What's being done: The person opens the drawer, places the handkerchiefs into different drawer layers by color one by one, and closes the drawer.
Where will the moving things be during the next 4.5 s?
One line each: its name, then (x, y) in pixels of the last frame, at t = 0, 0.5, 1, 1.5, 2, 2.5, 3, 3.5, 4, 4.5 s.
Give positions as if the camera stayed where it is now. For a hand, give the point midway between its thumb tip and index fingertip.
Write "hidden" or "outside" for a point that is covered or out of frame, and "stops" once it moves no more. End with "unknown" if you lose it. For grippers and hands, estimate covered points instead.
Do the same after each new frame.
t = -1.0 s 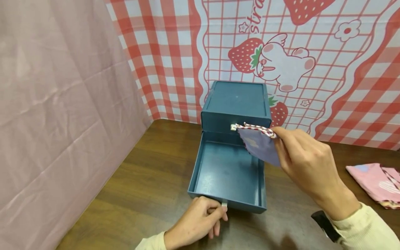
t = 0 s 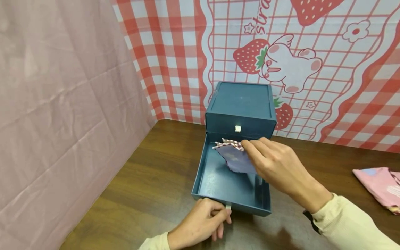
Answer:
light blue handkerchief: (236, 158) (228, 170) (236, 157) (225, 174) (223, 174) (218, 173) (220, 174) (219, 176) (223, 182) (227, 175)
right hand: (248, 147) (240, 159) (248, 151) (237, 172) (236, 174) (225, 181) (226, 184) (222, 190) (232, 190) (238, 183)

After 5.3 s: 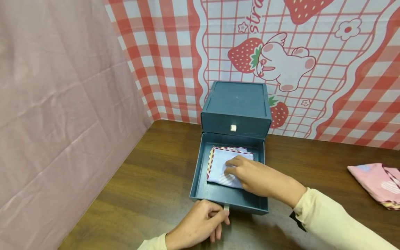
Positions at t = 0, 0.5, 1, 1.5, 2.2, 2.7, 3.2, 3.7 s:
left hand: (233, 218) (233, 218) (234, 216) (233, 212) (234, 208) (233, 206) (234, 206) (232, 200)
right hand: (236, 173) (244, 172) (261, 175) (276, 173) (298, 159) (323, 153) (346, 150) (354, 156)

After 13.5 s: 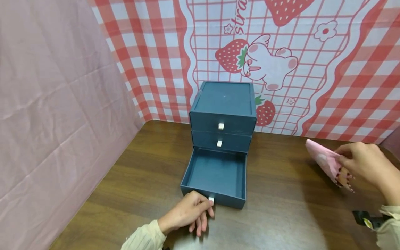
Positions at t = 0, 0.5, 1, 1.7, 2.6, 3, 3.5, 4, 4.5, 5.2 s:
pink handkerchief: (329, 162) (310, 164) (303, 162) (279, 161) (237, 150) (225, 155) (220, 159) (212, 168) (204, 179) (206, 180)
left hand: (217, 210) (218, 214) (219, 218) stops
right hand: (338, 157) (329, 153) (323, 151) (299, 151) (255, 140) (242, 144) (234, 147) (226, 155) (216, 176) (221, 179)

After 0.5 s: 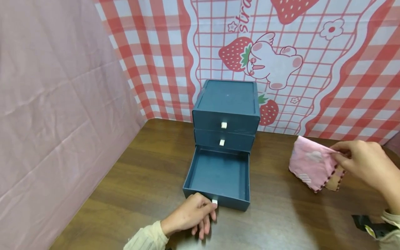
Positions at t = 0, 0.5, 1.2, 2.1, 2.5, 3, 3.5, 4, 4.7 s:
pink handkerchief: (314, 164) (307, 162) (283, 161) (241, 149) (229, 155) (223, 158) (215, 167) (207, 178) (208, 179)
right hand: (334, 153) (328, 151) (304, 152) (259, 140) (246, 144) (237, 146) (229, 154) (219, 175) (224, 179)

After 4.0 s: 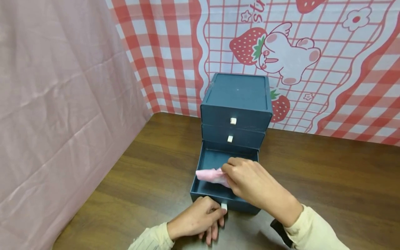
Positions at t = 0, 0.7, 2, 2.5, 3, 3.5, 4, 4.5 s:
pink handkerchief: (216, 176) (217, 177) (218, 169) (229, 172) stops
right hand: (228, 174) (233, 177) (229, 180) (242, 186) (237, 187) (232, 182) (231, 173) (250, 193)

